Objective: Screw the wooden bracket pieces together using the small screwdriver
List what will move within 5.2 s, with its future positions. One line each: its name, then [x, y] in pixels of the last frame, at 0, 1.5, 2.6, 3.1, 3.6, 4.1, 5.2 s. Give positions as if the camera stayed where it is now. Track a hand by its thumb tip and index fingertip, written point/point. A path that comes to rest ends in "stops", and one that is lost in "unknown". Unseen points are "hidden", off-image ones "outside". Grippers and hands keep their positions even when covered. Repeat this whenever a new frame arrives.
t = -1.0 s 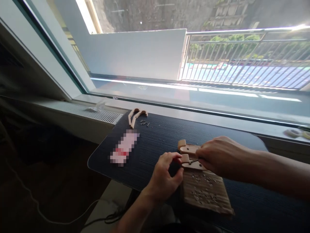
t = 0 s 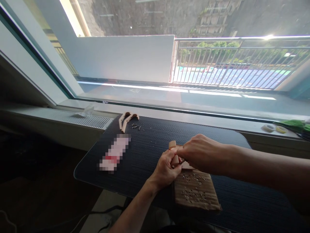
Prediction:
small black-handled screwdriver: [183, 161] [183, 159] [183, 158] [184, 159] [187, 157] stops
left hand: [180, 165]/[184, 155] [179, 164]/[181, 163] [179, 164]/[181, 163] [181, 166]/[182, 162] [181, 165]/[181, 163] [180, 164]/[180, 164] [177, 173]/[174, 157]
right hand: [189, 159]/[182, 161] [191, 159]/[191, 162] [189, 157]/[190, 160] [189, 161]/[189, 161] [193, 156]/[189, 160] [193, 158]/[191, 162] [190, 156]/[187, 156]

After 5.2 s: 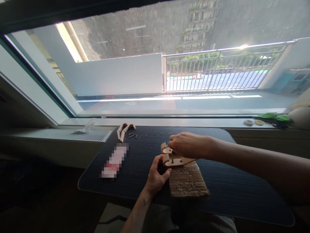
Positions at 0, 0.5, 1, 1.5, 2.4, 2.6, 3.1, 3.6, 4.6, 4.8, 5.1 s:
left hand: [170, 170]/[166, 157] [169, 170]/[167, 158] [169, 170]/[167, 157] [169, 169]/[167, 157] [170, 159]/[169, 150] [170, 161]/[171, 153] [169, 161]/[171, 153] [168, 161]/[172, 154] [170, 165]/[166, 151] stops

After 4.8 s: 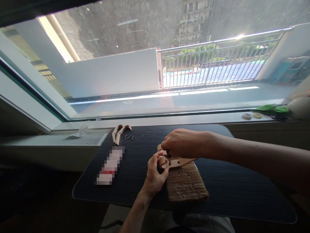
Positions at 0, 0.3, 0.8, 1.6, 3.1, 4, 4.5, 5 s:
left hand: [167, 167]/[163, 153] [166, 167]/[163, 154] [166, 167]/[164, 154] [167, 167]/[163, 152] [169, 166]/[166, 157] [168, 162]/[170, 158] [168, 162]/[169, 163] [171, 165]/[169, 152]

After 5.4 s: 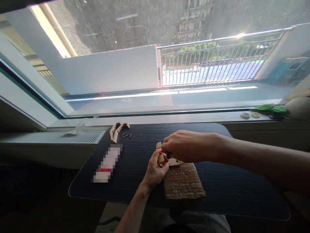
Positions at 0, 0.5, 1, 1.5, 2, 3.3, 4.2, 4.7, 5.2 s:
right hand: [174, 154]/[171, 156] [171, 154]/[167, 155] [170, 154]/[167, 153] [169, 153]/[167, 153] [169, 151]/[169, 152] [172, 152]/[171, 155] [171, 153]/[170, 155] [171, 152]/[172, 154] [165, 156]/[163, 154]

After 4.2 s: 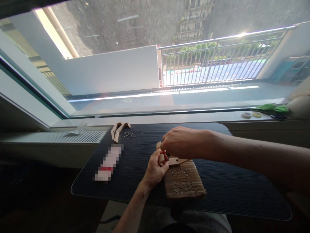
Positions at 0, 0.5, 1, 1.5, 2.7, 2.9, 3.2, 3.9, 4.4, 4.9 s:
small black-handled screwdriver: [168, 154] [167, 154] [166, 155] [165, 156] [176, 190] [178, 189] [178, 187] [178, 178] [176, 185] [178, 181]
left hand: [168, 162]/[167, 156] [168, 162]/[167, 157] [167, 163]/[167, 158] [171, 165]/[168, 157] [181, 194]/[178, 179] [182, 195]/[178, 180] [182, 194]/[178, 181] [182, 193]/[178, 177] stops
right hand: [171, 152]/[170, 154] [171, 151]/[172, 153] [166, 155]/[164, 153] [162, 155]/[163, 152] [171, 192]/[170, 180] [175, 193]/[173, 182] [175, 187]/[173, 175] [174, 185]/[174, 169] [172, 183]/[173, 172] [172, 179]/[173, 169]

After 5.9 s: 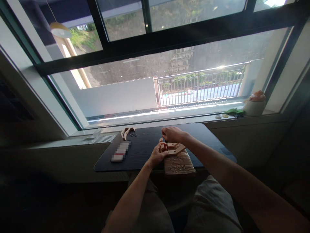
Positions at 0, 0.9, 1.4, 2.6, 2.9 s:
small black-handled screwdriver: [166, 140] [165, 140] [166, 141] [166, 147] [166, 149]
left hand: [170, 152]/[168, 145] [169, 152]/[167, 146] [170, 152]/[168, 146] [169, 162]/[167, 154] [170, 164]/[168, 156]
right hand: [163, 136]/[163, 135] [161, 136]/[162, 135] [163, 136]/[164, 135] [163, 144]/[164, 144] [164, 147]/[166, 146]

